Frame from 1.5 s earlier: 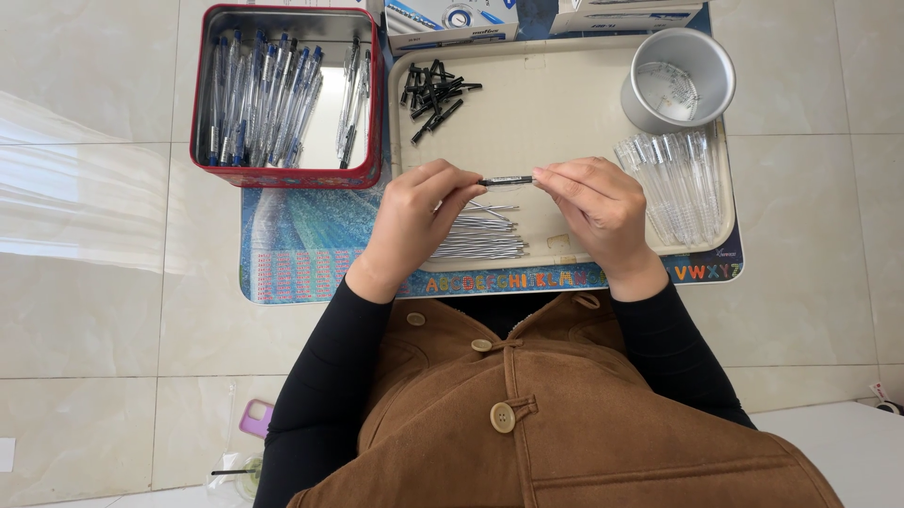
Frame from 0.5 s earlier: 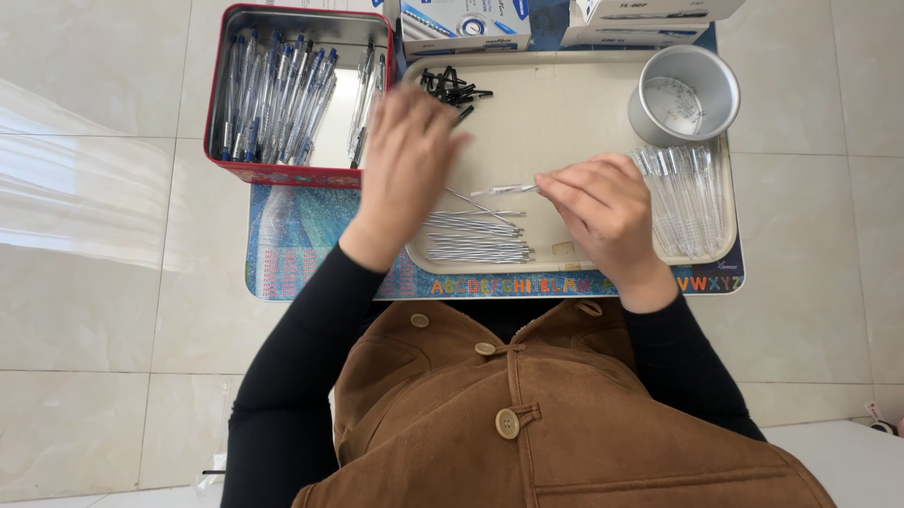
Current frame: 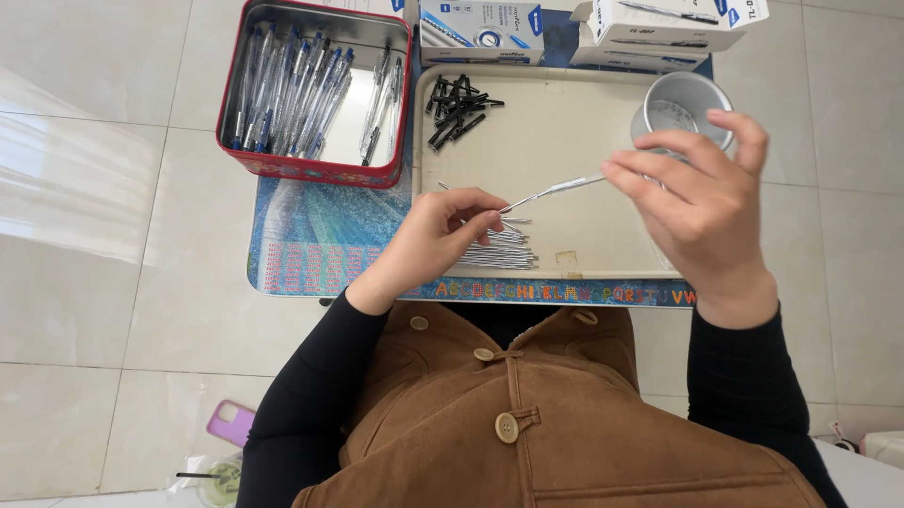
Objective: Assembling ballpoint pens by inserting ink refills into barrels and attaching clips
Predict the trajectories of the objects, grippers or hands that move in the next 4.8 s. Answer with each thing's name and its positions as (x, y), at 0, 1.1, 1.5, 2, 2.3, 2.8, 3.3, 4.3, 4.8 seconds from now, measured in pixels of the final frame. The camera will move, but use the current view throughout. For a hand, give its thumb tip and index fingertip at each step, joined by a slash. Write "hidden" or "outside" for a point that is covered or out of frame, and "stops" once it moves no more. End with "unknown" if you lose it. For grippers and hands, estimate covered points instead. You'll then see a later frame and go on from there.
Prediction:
clear pen barrel: (607, 175) (720, 134) (705, 212) hidden hidden hidden hidden hidden hidden
striped ink refill: (544, 193) (486, 216) (492, 213) hidden hidden hidden hidden hidden hidden
clear pen barrel: hidden hidden hidden hidden hidden hidden (377, 94) (570, 222) (569, 223)
left hand: (495, 216)/(506, 215) (469, 215)/(473, 213) (476, 219)/(482, 216) (485, 213)/(489, 189) (479, 231)/(480, 222) (380, 128)/(374, 105) (378, 124)/(358, 125) (531, 213)/(540, 203) (506, 219)/(511, 203)
right hand: (617, 150)/(605, 168) (695, 126)/(725, 95) (698, 210)/(707, 181) (649, 197)/(666, 172) (519, 236)/(510, 208) (533, 211)/(530, 194) (538, 212)/(534, 200) (566, 222)/(552, 197) (549, 219)/(548, 207)

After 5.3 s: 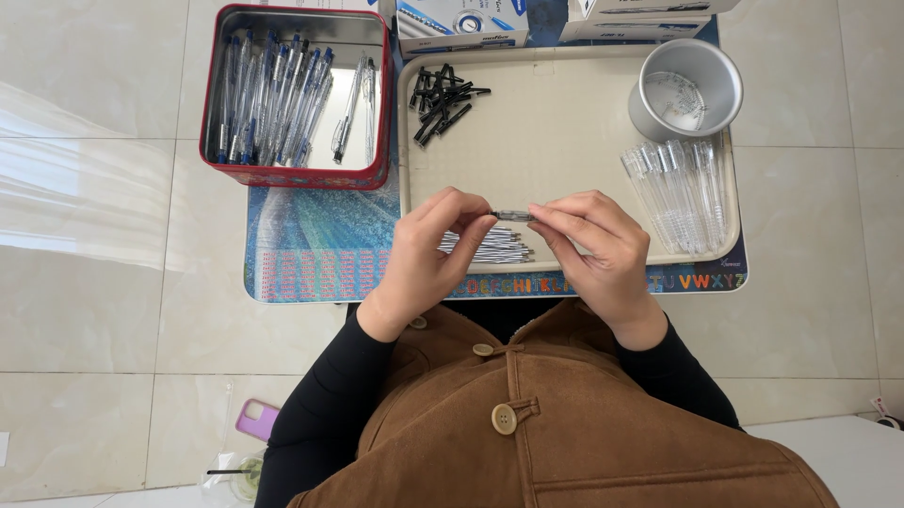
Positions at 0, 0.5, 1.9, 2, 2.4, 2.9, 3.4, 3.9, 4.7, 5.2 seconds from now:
clear pen barrel: (554, 219) (562, 214) (562, 181) (590, 168) (588, 236) (736, 120) (775, 167) (716, 204) hidden hidden
black pen clip: (508, 214) (446, 180) hidden hidden hidden hidden hidden hidden hidden hidden
striped ink refill: hidden hidden (534, 185) (526, 186) (517, 209) (472, 199) (472, 211) (473, 216) (485, 215) (485, 215)
clear pen barrel: (349, 107) (349, 107) (349, 107) (349, 107) (349, 107) (349, 107) (349, 107) (349, 107) (352, 100) (346, 60)
left hand: (490, 217)/(491, 214) (409, 177)/(418, 191) (464, 210)/(481, 210) (455, 212)/(471, 212) (466, 222)/(476, 217) (450, 202)/(458, 200) (452, 209)/(460, 205) (447, 217)/(458, 211) (350, 128)/(324, 126) (345, 104)/(334, 106)
right hand: (534, 216)/(527, 206) (541, 209)/(537, 202) (555, 169)/(539, 176) (579, 162)/(564, 168) (549, 230)/(549, 188) (682, 115)/(723, 159) (760, 172)/(756, 198) (692, 188)/(712, 180) (576, 193)/(575, 180) (553, 206)/(552, 194)

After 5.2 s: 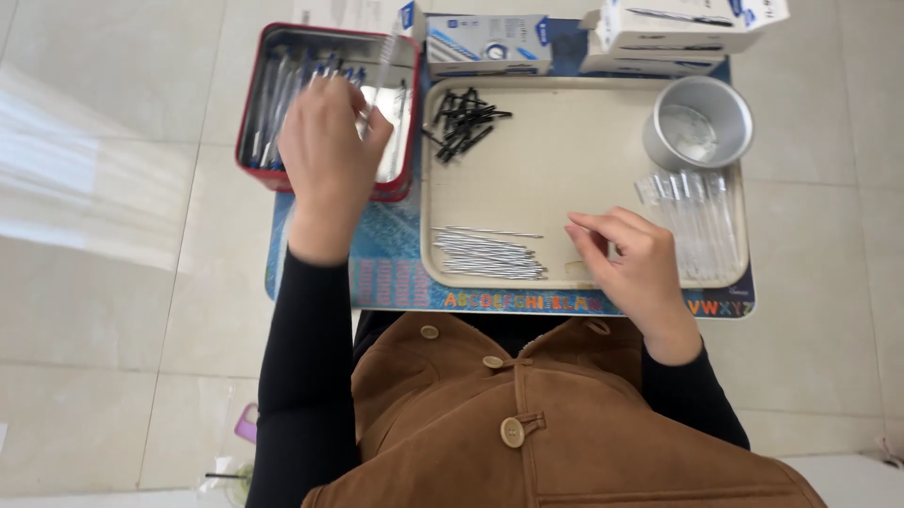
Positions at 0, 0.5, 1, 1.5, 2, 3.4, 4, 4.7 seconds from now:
clear pen barrel: (379, 82) (468, 142) (564, 207) (567, 217) (567, 219) (566, 218) (567, 209) (672, 176)
black pen clip: hidden hidden (522, 202) (520, 208) (519, 211) hidden (480, 158) (480, 158)
striped ink refill: hidden hidden hidden hidden hidden (524, 199) (541, 216) (505, 207)
left hand: (374, 122)/(364, 123) (524, 206)/(525, 206) (506, 209)/(512, 194) (506, 211)/(510, 196) (506, 209)/(510, 201) (448, 144)/(444, 150) (489, 232)/(498, 222) (435, 220)/(441, 217)
right hand: (568, 229)/(567, 217) (539, 202)/(534, 183) (558, 206)/(543, 191) (544, 215)/(540, 202) (544, 214)/(537, 205) (549, 212)/(546, 203) (553, 215)/(547, 203) (658, 186)/(652, 170)

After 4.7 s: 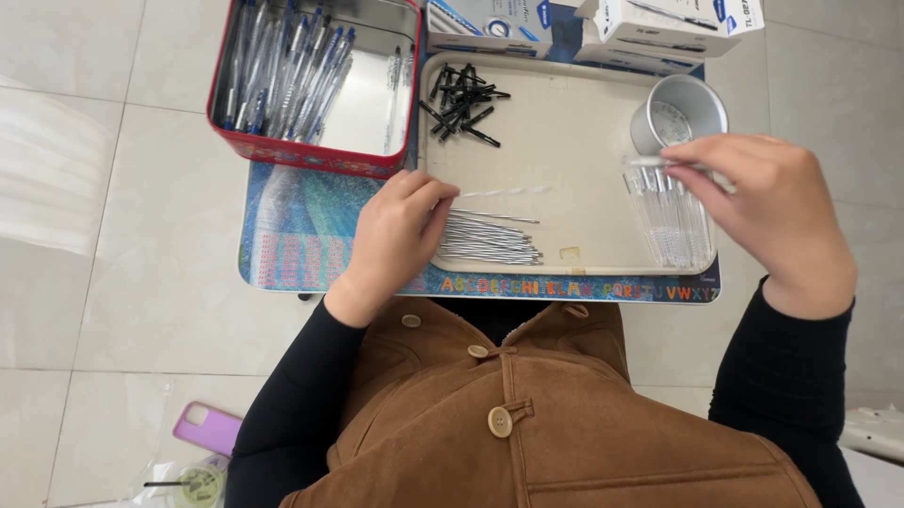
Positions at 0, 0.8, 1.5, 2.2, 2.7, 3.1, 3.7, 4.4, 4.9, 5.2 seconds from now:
clear pen barrel: (681, 165) (697, 212) hidden hidden hidden hidden hidden hidden hidden hidden
clear pen barrel: (393, 99) (390, 106) (388, 112) (517, 189) (556, 197) (557, 203) (555, 201) (559, 202) (555, 181) (573, 154)
black pen clip: hidden hidden hidden (503, 185) (527, 186) (530, 191) (523, 189) hidden hidden hidden
left hand: (445, 199)/(452, 197) (457, 206)/(460, 205) (371, 88)/(382, 63) (529, 192)/(530, 172) (508, 188)/(509, 173) (512, 192)/(512, 177) (499, 178)/(498, 183) (456, 107)/(458, 123) (512, 177)/(542, 184) (483, 212)/(495, 222)
right hand: (668, 174)/(665, 158) (680, 194)/(689, 199) (587, 193)/(587, 189) (539, 192)/(547, 170) (547, 190)/(543, 180) (547, 193)/(540, 181) (543, 193)/(539, 182) (548, 194)/(550, 181) (582, 163)/(569, 176) (606, 141)/(573, 154)

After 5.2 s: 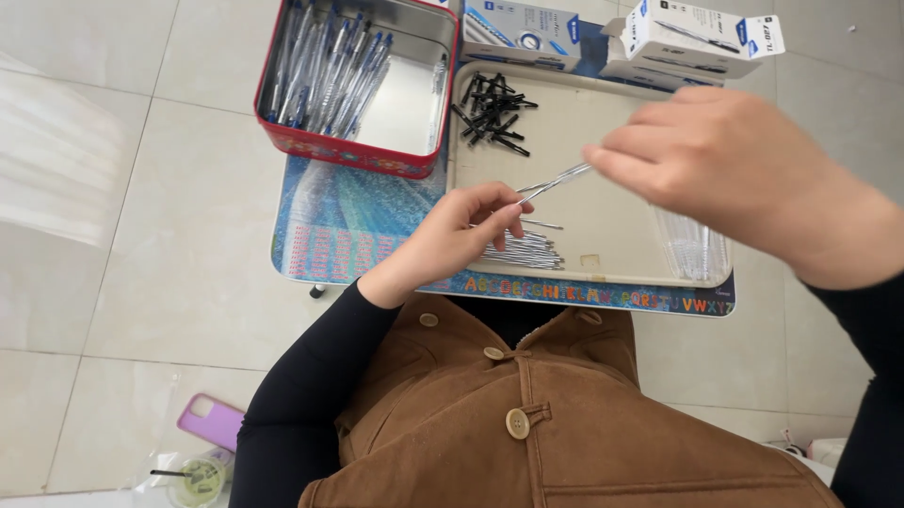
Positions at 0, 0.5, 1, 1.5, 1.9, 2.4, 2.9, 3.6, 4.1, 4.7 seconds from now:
clear pen barrel: (607, 158) (599, 250) (731, 142) (746, 241) (710, 236) hidden hidden hidden hidden hidden
striped ink refill: (551, 183) (546, 223) (529, 218) (532, 218) (540, 216) (540, 216) hidden hidden hidden hidden
clear pen barrel: hidden hidden hidden hidden hidden hidden hidden (443, 94) (424, 17) (614, 159)
left hand: (518, 208)/(528, 220) (532, 224)/(540, 225) (509, 217)/(518, 212) (495, 216)/(507, 209) (511, 219)/(523, 211) (534, 214)/(545, 177) (500, 202)/(512, 176) (428, 116)/(427, 112) (415, 89)/(404, 74) (567, 150)/(569, 112)
right hand: (643, 146)/(611, 157) (592, 221)/(592, 223) (707, 152)/(715, 157) (749, 235)/(782, 211) (711, 225)/(724, 213) (738, 208)/(750, 197) (670, 197)/(675, 183) (636, 172)/(638, 163) (650, 166)/(650, 160) (604, 155)/(597, 136)

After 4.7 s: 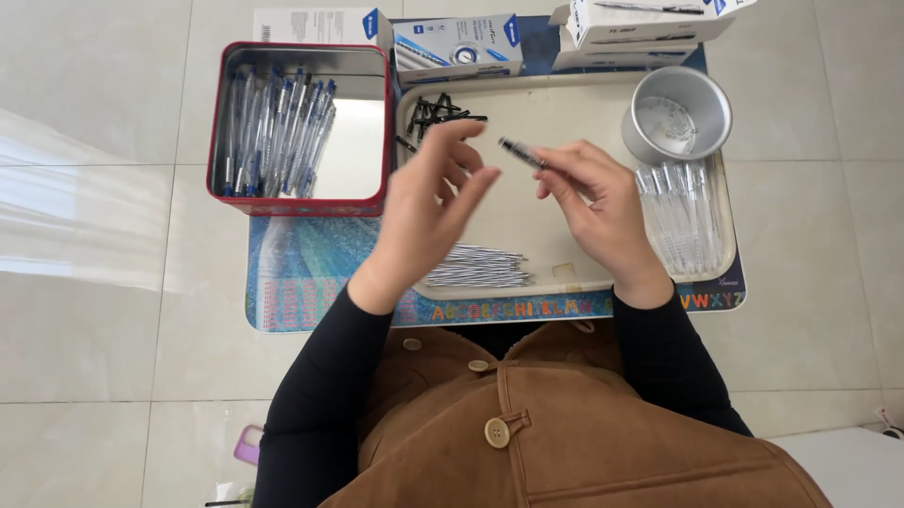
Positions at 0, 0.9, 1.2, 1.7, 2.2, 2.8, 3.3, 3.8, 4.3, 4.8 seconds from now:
clear pen barrel: (554, 169) (533, 190) (535, 188) (542, 187) (542, 178) (626, 159) (581, 212) (762, 153) (767, 202) (723, 210)
black pen clip: (520, 152) (497, 185) (488, 179) hidden hidden hidden hidden hidden hidden hidden
striped ink refill: hidden hidden hidden hidden (510, 190) (492, 192) (504, 200) (480, 225) (485, 236) hidden
left hand: (495, 172)/(487, 134) (475, 183)/(481, 173) (464, 169)/(471, 177) (431, 143)/(431, 143) (483, 223)/(492, 187) (446, 214)/(464, 210) (456, 211)/(476, 202) (452, 221)/(465, 213) (458, 225)/(463, 222) (459, 228)/(460, 227)
right hand: (542, 167)/(531, 149) (525, 190)/(511, 183) (526, 186)/(513, 180) (533, 185)/(520, 179) (544, 177)/(533, 180) (630, 176)/(608, 142) (571, 209)/(550, 196) (720, 147)/(726, 178) (757, 204)/(752, 227) (724, 185)/(735, 204)

